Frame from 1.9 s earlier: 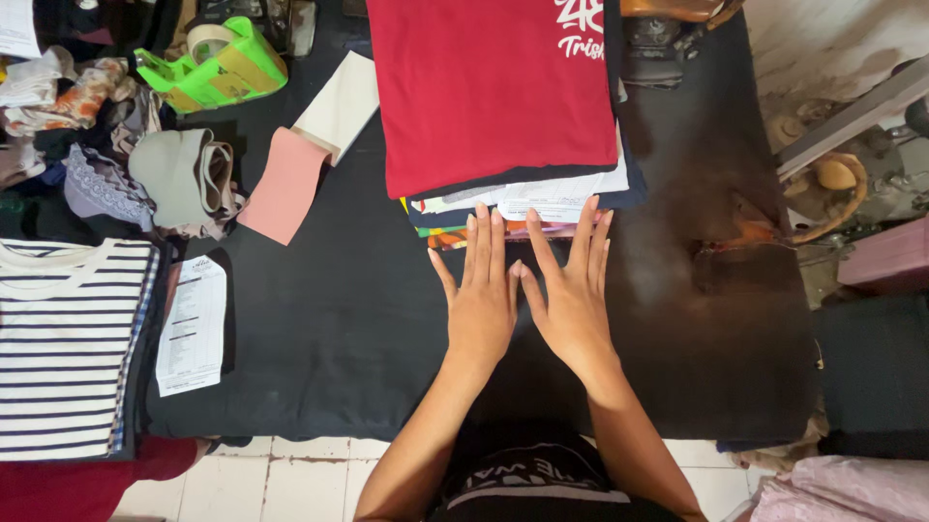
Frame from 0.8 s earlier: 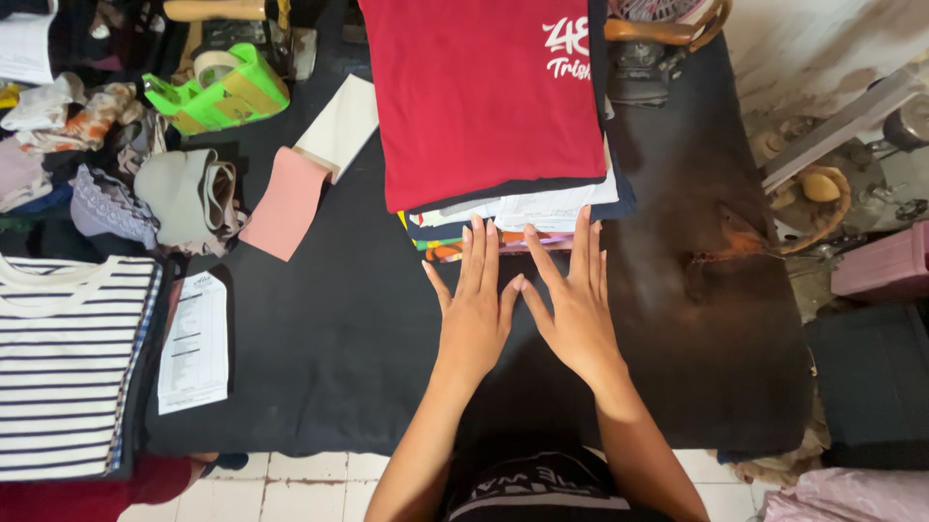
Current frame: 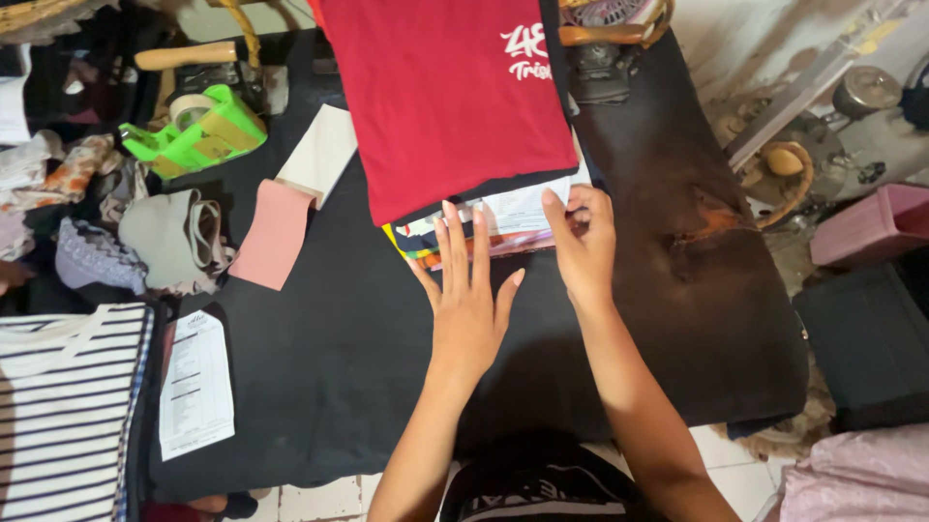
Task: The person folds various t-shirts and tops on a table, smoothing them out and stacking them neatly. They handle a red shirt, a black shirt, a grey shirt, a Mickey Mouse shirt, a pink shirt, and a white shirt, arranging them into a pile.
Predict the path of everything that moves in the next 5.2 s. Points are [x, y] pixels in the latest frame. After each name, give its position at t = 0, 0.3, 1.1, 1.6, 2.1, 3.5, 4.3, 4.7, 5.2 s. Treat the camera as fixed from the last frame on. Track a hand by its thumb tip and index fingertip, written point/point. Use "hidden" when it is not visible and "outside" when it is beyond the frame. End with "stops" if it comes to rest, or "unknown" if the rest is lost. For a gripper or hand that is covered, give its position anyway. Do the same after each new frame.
white paper receipt: [537, 203] [572, 217] [738, 195] [698, 182] [698, 177] [701, 169] [695, 165] [691, 164] [695, 153]
left hand: [519, 275]/[473, 216] [532, 280]/[489, 220] [694, 261]/[695, 224] [662, 201]/[660, 159] [658, 163]/[654, 136] [607, 138]/[616, 134] [597, 138]/[619, 133] stops
right hand: [545, 194]/[559, 195] [591, 202]/[594, 225] [733, 219]/[760, 197] [661, 177]/[658, 154] [667, 156]/[663, 133] [679, 145]/[670, 130] [668, 141]/[663, 121] [663, 131]/[672, 110] [672, 143]/[684, 106]

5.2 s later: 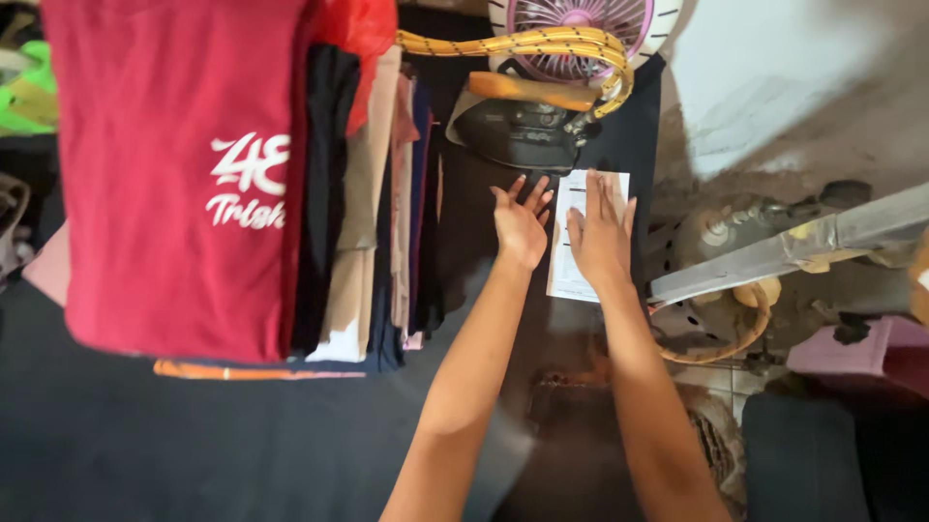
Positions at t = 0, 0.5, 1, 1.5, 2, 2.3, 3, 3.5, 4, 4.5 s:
white paper receipt: [588, 236] [581, 208] stops
folded shirts topped by a red t-shirt: [181, 171] [181, 171] [181, 171] [119, 121] outside [45, 123] [33, 21] [47, 79] [88, 70] [54, 43]
red plastic bag: [356, 36] [356, 36] [356, 36] [356, 36] [356, 36] [356, 36] [356, 36] [356, 36] [356, 36] outside
left hand: [494, 189]/[529, 179] [522, 362]/[497, 317] [105, 425]/[75, 388] [21, 298]/[61, 284] outside outside outside/[97, 220] outside/[4, 179] outside outside
right hand: [571, 215]/[594, 175] [507, 346]/[524, 298] [302, 366]/[308, 304] [266, 277]/[309, 258] [95, 349]/[75, 326] [94, 310]/outside [100, 226]/[43, 88] [97, 319]/[76, 259] [292, 286]/[276, 272] [247, 161]/[255, 131]

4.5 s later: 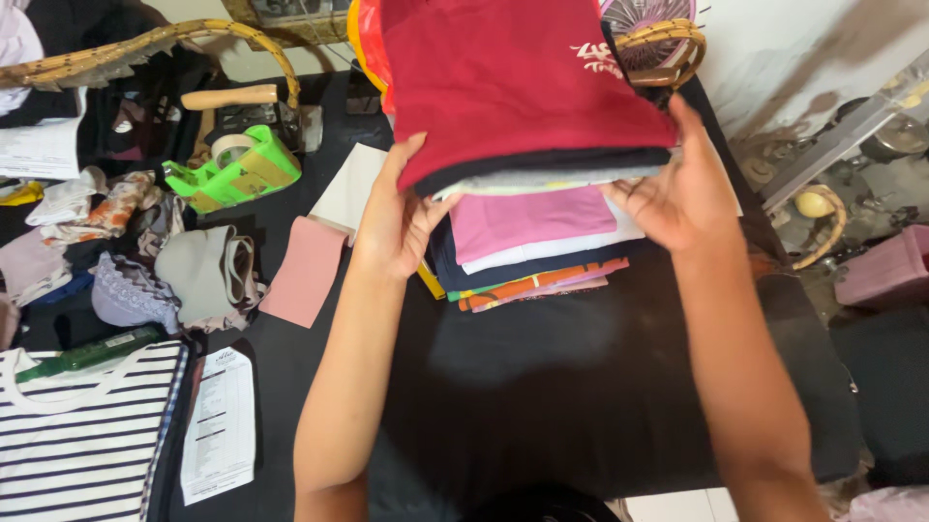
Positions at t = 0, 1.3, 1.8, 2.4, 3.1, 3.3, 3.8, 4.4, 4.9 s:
folded shirts topped by a red t-shirt: [520, 80] [527, 84] [555, 102] [691, 299] [735, 386] [739, 394] stops
red plastic bag: [376, 41] [384, 19] [387, 30] [561, 180] [710, 280] [710, 280] [697, 269] [717, 256] [853, 175]
left hand: [412, 136]/[438, 127] [449, 108]/[457, 123] [460, 112]/[448, 94] [638, 356]/[602, 311] [696, 436]/[630, 405] [738, 405]/[693, 357] [769, 347]/[741, 302] [767, 341]/[739, 298] [725, 323]/[684, 295]
right hand: [681, 104]/[624, 111] [600, 50]/[584, 57] [634, 85]/[624, 84] [792, 346]/[776, 331] [812, 425]/[852, 399] [813, 405]/[863, 366] [801, 297]/[804, 282] [800, 247]/[785, 245] [924, 226]/[911, 210]

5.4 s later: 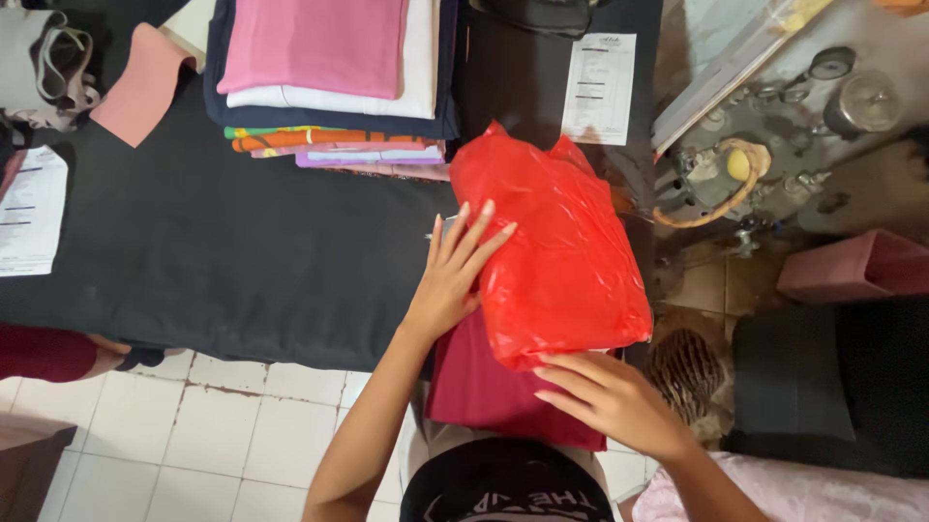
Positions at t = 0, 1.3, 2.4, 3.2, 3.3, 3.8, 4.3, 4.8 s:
red plastic bag: [552, 246] [574, 293] [509, 322] [517, 280] [517, 279] [520, 281] [520, 277] [516, 284]
left hand: [481, 286]/[509, 226] [500, 250]/[543, 232] [448, 364]/[469, 322] [445, 280]/[424, 255] [475, 293]/[475, 259] [494, 277]/[488, 232] [491, 281]/[485, 235] [445, 276]/[434, 255]
right hand: [571, 407]/[546, 385] [547, 392]/[528, 363] [593, 406]/[562, 330] [554, 308]/[599, 266] [550, 310]/[607, 257] [497, 286]/[506, 237] stops

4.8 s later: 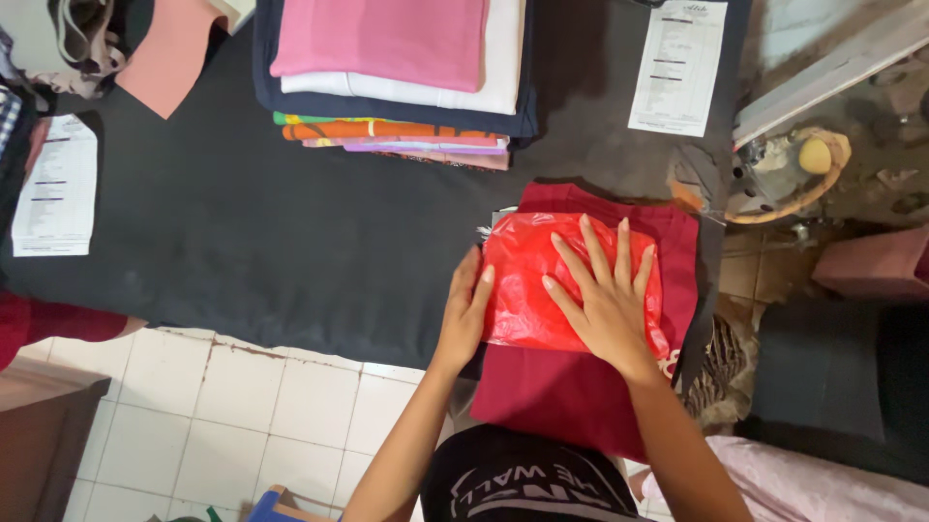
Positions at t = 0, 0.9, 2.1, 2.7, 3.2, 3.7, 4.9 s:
red plastic bag: [569, 284] [572, 304] [576, 308] [565, 309] [552, 305] [568, 325] [289, 202]
left hand: [489, 270]/[475, 245] [545, 405]/[563, 408] [528, 342]/[525, 314] [536, 308]/[513, 306] [537, 296]/[503, 270] [543, 302]/[526, 302] [115, 115]/[92, 65]
right hand: [548, 284]/[558, 235] [629, 355]/[598, 305] [607, 375]/[598, 338] [588, 315]/[612, 268] [560, 306]/[572, 266] [567, 332]/[586, 273] [265, 226]/[263, 207]

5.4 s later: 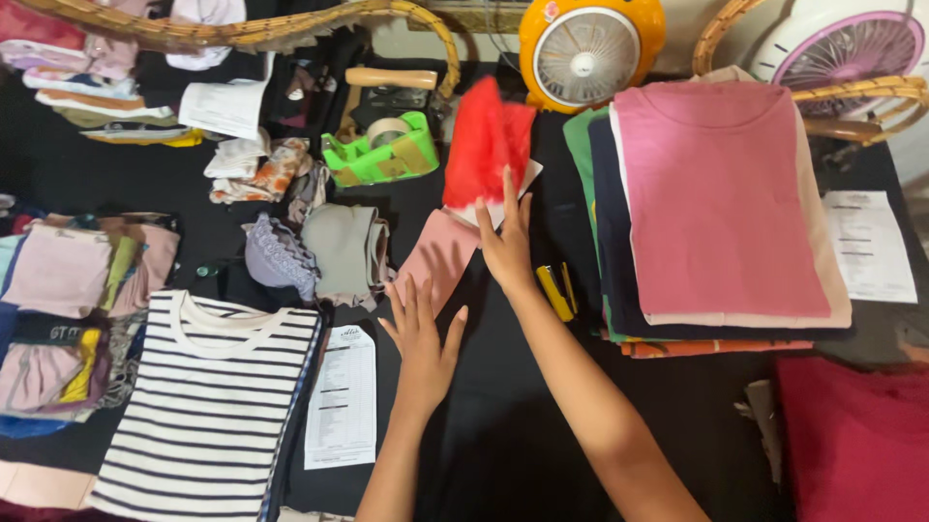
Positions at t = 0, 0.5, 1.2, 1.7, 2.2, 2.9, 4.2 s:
folded shirts topped by a red t-shirt: [859, 442] [859, 442] [859, 442] [884, 491] [855, 477] [872, 461] [877, 464]
left hand: [462, 316]/[426, 276] [496, 351]/[473, 304] outside/[825, 475] outside outside outside/[899, 506] [670, 415]/[655, 397]
right hand: [480, 207]/[507, 172] [497, 354]/[486, 306] [855, 518]/[879, 470] outside outside outside [901, 381]/[840, 361]

